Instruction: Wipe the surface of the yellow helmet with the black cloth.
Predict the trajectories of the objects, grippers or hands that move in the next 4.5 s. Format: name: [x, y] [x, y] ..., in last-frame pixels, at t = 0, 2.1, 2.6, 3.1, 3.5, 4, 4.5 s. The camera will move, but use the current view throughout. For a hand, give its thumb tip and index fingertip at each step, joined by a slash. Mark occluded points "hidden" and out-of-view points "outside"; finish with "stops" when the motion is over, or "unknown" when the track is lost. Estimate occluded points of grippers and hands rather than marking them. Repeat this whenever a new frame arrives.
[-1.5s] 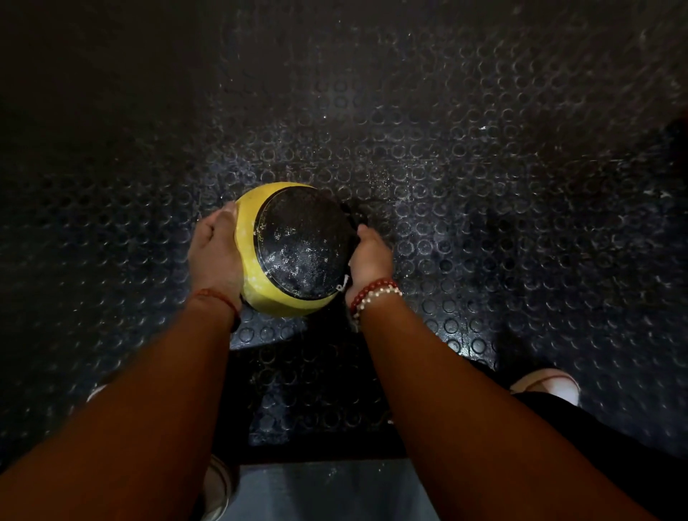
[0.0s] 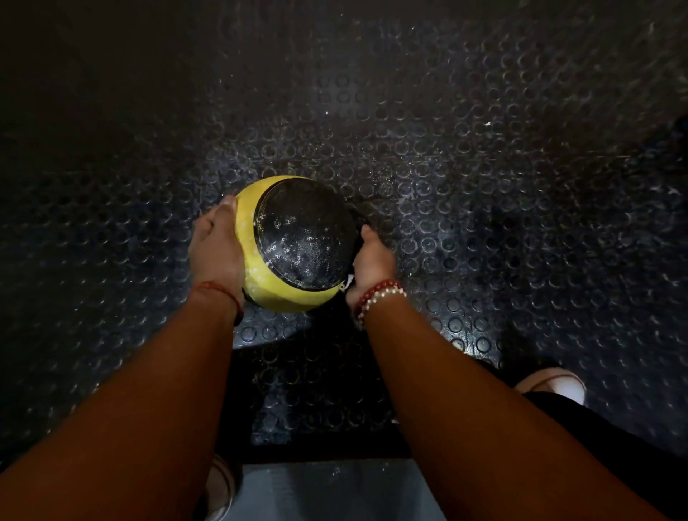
yellow and black ball-shaped helmet: [299, 244] [303, 236] [298, 237] [300, 234] [304, 233] [302, 230] [310, 229]
black cloth: [358, 222] [361, 190] [349, 193] [360, 217] [368, 227] [329, 184] [357, 204]
right hand: [357, 228]/[348, 234] [361, 204]/[357, 199] [358, 207]/[360, 197] [342, 232]/[365, 219] [362, 234]/[352, 238] [318, 215]/[328, 184] [336, 237]/[355, 206]

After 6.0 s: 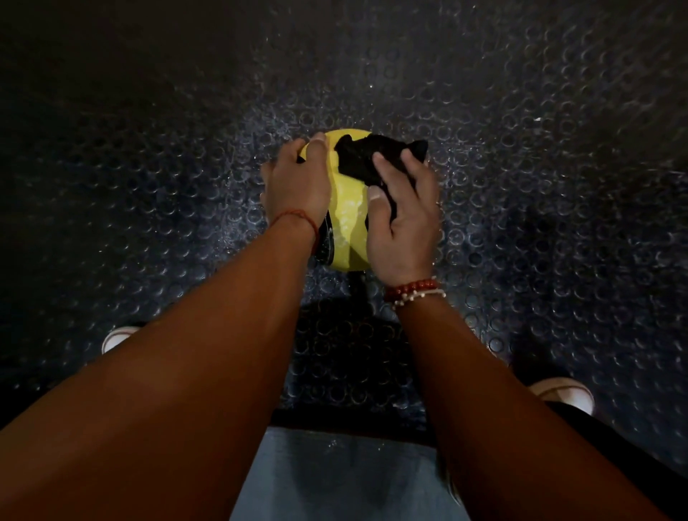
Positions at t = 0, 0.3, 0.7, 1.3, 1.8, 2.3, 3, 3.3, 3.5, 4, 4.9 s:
black cloth: [374, 157] [375, 136] [392, 162] [431, 190] [425, 215] [397, 161] [401, 172] [392, 144] [418, 164] [382, 144] [376, 133]
right hand: [377, 189]/[375, 161] [391, 138]/[383, 131] [385, 195]/[393, 166] [426, 198]/[422, 196] [420, 221]/[413, 219] [396, 189]/[406, 163] [394, 200]/[402, 175] [410, 156]/[397, 149] [421, 184]/[407, 182] [392, 158]/[389, 142] [383, 138]/[371, 146]

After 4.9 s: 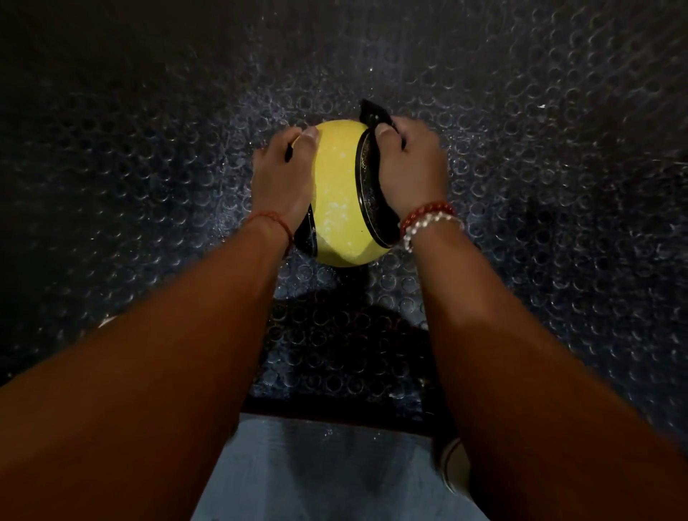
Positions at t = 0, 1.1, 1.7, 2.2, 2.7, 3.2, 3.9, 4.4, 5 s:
yellow and black ball-shaped helmet: [345, 193] [348, 196] [343, 195] [347, 196] [337, 192] [339, 194] [330, 191] [304, 198] [303, 196]
black cloth: [375, 117] [392, 124] [373, 126] [415, 169] [370, 124] [413, 199] [395, 161] [341, 137] [375, 179]
left hand: [311, 130]/[312, 137] [309, 135]/[308, 136] [306, 137]/[306, 134] [303, 133]/[306, 137] [297, 135]/[309, 146] [281, 141]/[289, 149] [255, 133]/[261, 145] [247, 148]/[258, 151] [246, 142]/[255, 146]
right hand: [382, 123]/[370, 131] [401, 131]/[387, 146] [381, 130]/[373, 122] [411, 167]/[396, 184] [375, 132]/[370, 125] [406, 206]/[394, 205] [391, 166]/[375, 170] [345, 148]/[343, 138] [372, 189]/[370, 189]

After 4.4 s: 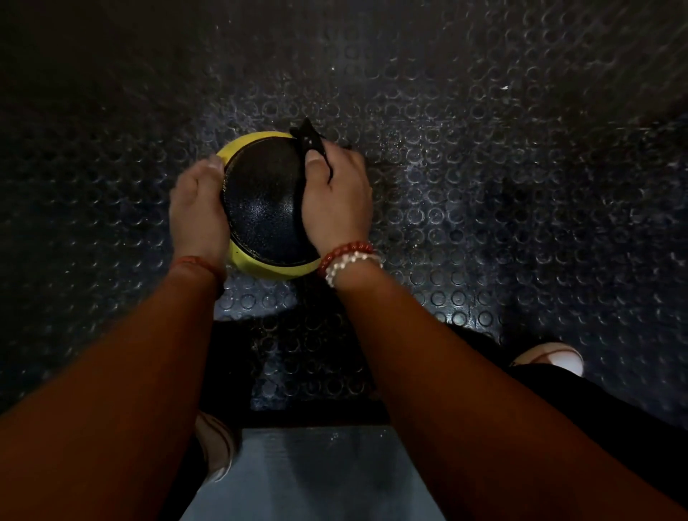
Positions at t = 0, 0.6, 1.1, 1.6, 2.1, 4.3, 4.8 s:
yellow and black ball-shaped helmet: [279, 204] [278, 203] [278, 204] [271, 203] [272, 202] [299, 186] [302, 187]
black cloth: [308, 140] [349, 177] [336, 156] [343, 171] [343, 183] [375, 186] [371, 165]
left hand: [214, 161]/[226, 162] [212, 155]/[223, 158] [211, 154]/[220, 159] [204, 152]/[217, 161] [204, 150]/[218, 163] unknown
right hand: [313, 150]/[311, 140] [346, 188]/[345, 188] [339, 161]/[329, 164] [340, 178]/[341, 176] [343, 188]/[330, 194] [362, 196]/[374, 192] [375, 174]/[364, 173]

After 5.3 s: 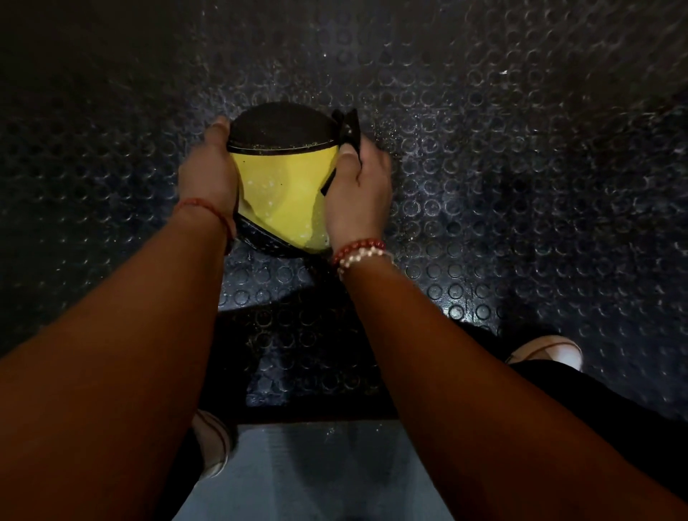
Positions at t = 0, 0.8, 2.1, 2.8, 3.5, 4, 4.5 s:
yellow and black ball-shaped helmet: [290, 179] [293, 178] [297, 175] [308, 163] [315, 163] [317, 163] [310, 163]
black cloth: [347, 131] [359, 160] [367, 195] [384, 141] [383, 147] [392, 146] [362, 109]
left hand: [213, 102]/[231, 142] [212, 120]/[220, 147] [220, 112]/[244, 146] [243, 108]/[257, 142] [252, 98]/[264, 125] [256, 100]/[266, 128] [232, 116]/[235, 118]
right hand: [348, 143]/[343, 132] [347, 179]/[365, 160] [363, 193]/[367, 201] [382, 152]/[384, 146] [365, 165]/[384, 147] [393, 156]/[388, 156] [362, 123]/[363, 101]

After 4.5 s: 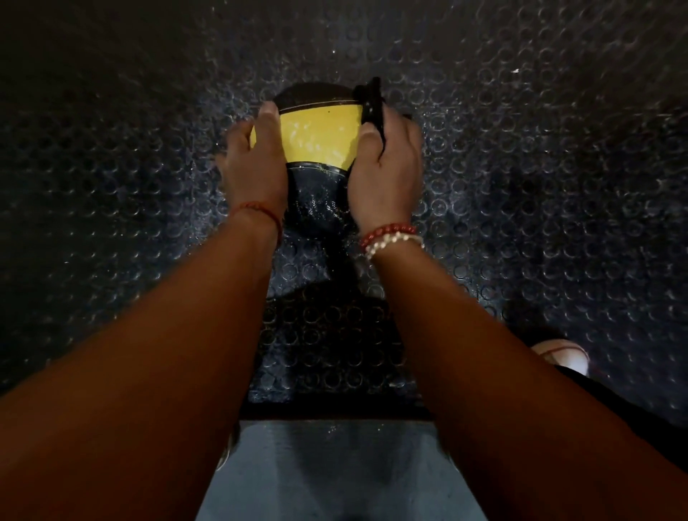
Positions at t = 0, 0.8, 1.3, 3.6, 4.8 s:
yellow and black ball-shaped helmet: [317, 160] [325, 162] [325, 161] [319, 164] [297, 187]
black cloth: [371, 106] [374, 89] [367, 108] [401, 164] [350, 114]
left hand: [240, 112]/[242, 114] [277, 99]/[267, 128] [276, 97]/[278, 131] [256, 107]/[268, 136] [243, 127]/[228, 108]
right hand: [370, 121]/[372, 99] [381, 97]/[362, 107] [357, 132]/[368, 109] [384, 169]/[389, 168] [346, 112]/[332, 122]

